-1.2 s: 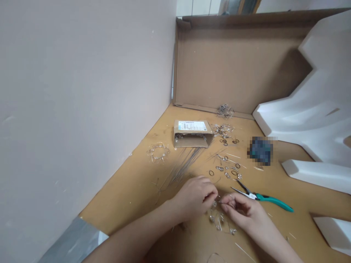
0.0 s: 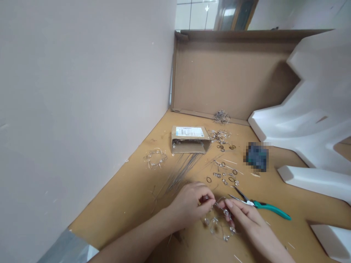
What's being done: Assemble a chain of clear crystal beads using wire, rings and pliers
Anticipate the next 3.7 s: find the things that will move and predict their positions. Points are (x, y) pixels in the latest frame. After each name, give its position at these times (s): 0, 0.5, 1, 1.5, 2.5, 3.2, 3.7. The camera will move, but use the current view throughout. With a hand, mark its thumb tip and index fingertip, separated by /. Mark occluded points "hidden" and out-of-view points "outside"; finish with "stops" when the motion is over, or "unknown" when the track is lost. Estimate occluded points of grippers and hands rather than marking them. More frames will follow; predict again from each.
crystal bead and wire chain: (219, 222) (220, 220) (220, 223) (222, 228) (227, 234) (216, 218) (217, 218)
left hand: (212, 201)/(214, 206) (213, 201)/(213, 204) (213, 204)/(213, 208) (215, 210)/(212, 215) (219, 219)/(213, 222) (216, 191)/(213, 198) (215, 193)/(213, 198)
right hand: (225, 200)/(217, 209) (225, 201)/(217, 209) (222, 202)/(223, 216) (222, 204)/(222, 217) (221, 222)/(221, 228) (219, 211)/(214, 208) (224, 203)/(222, 205)

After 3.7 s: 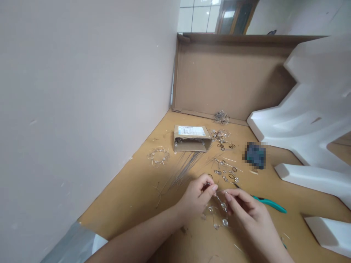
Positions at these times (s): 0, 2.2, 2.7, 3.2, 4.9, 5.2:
crystal bead and wire chain: (218, 210) (210, 216) (212, 215) (213, 213) (204, 198) (207, 198)
green-handled needle-nose pliers: (254, 199) hidden (254, 220) hidden (252, 215) (256, 207)
left hand: (216, 187)/(215, 192) (217, 188)/(213, 190) (217, 189)/(214, 192) (216, 188)/(213, 191) (212, 174)/(206, 179) (211, 175)/(206, 179)

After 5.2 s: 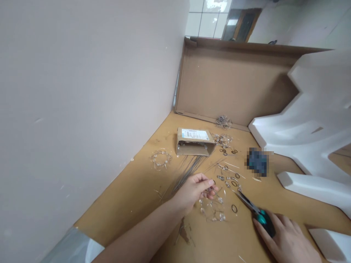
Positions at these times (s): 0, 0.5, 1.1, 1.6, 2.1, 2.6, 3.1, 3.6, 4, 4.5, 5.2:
crystal bead and wire chain: (212, 205) (218, 198) (218, 198) (221, 206) (222, 197) (222, 198) (232, 193) (228, 196) (228, 199) (225, 195) (229, 206)
green-handled needle-nose pliers: (259, 215) (266, 211) stops
left hand: (217, 181)/(211, 185) (215, 178)/(214, 182) (215, 186)/(217, 190) (217, 196)/(216, 194) (216, 183)/(213, 184) (215, 179)/(214, 186) (219, 184)/(216, 189) (225, 195)/(219, 189) (229, 200)/(221, 192) (222, 193)/(220, 197) (220, 197)/(221, 206)
right hand: (257, 222)/(261, 214) (230, 198)/(222, 188) (228, 194)/(220, 187) (224, 198)/(221, 191) unknown

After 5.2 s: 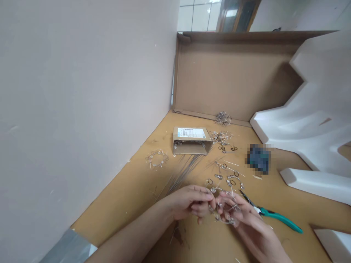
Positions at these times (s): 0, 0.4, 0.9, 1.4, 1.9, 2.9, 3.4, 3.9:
crystal bead and wire chain: (223, 207) (223, 204) (222, 206) (224, 208) (229, 203) (223, 203) (225, 205) (216, 186)
left hand: (214, 198)/(214, 208) (213, 200)/(214, 209) (218, 199)/(220, 203) (220, 198)/(221, 195) (226, 218)/(224, 208) (218, 195)/(214, 194) (217, 197)/(216, 194) (208, 183)/(206, 180)
right hand: (233, 207)/(222, 194) (223, 202)/(221, 191) (229, 195)/(223, 193) (229, 194)/(228, 201) (238, 190)/(235, 196) (235, 193)/(231, 197) (237, 191)/(231, 197) (235, 191)/(226, 188)

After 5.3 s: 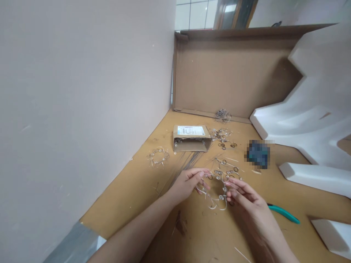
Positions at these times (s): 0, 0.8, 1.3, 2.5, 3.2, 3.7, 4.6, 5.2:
crystal bead and wire chain: (214, 191) (217, 192) (217, 195) (214, 195) (219, 201) (219, 191) (216, 193) (216, 191)
left hand: (206, 173)/(211, 172) (210, 178)/(213, 173) (211, 182)/(218, 177) (210, 177)/(208, 174) (215, 189)/(210, 189) (209, 177)/(205, 179) (209, 186)/(209, 185) (205, 183)/(206, 177)
right hand: (232, 189)/(230, 180) (229, 189)/(227, 180) (227, 190)/(224, 183) (230, 187)/(225, 188) (231, 186)/(222, 183) (233, 186)/(224, 183) (230, 187)/(223, 186) (228, 187)/(222, 186)

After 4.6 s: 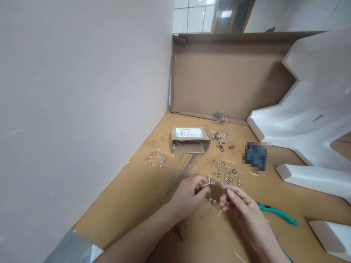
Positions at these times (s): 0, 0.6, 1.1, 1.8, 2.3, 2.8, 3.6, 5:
left hand: (208, 189)/(208, 188) (204, 186)/(205, 179) (211, 193)/(209, 177) (215, 198)/(213, 185) (205, 190)/(209, 189) (205, 187)/(206, 191) (205, 189)/(207, 191) (209, 185)/(207, 183)
right hand: (229, 190)/(223, 189) (228, 190)/(221, 189) (225, 191)/(219, 189) (228, 189)/(223, 187) (225, 190)/(218, 186) (225, 191)/(218, 187) (221, 192)/(214, 188) (218, 200)/(213, 188)

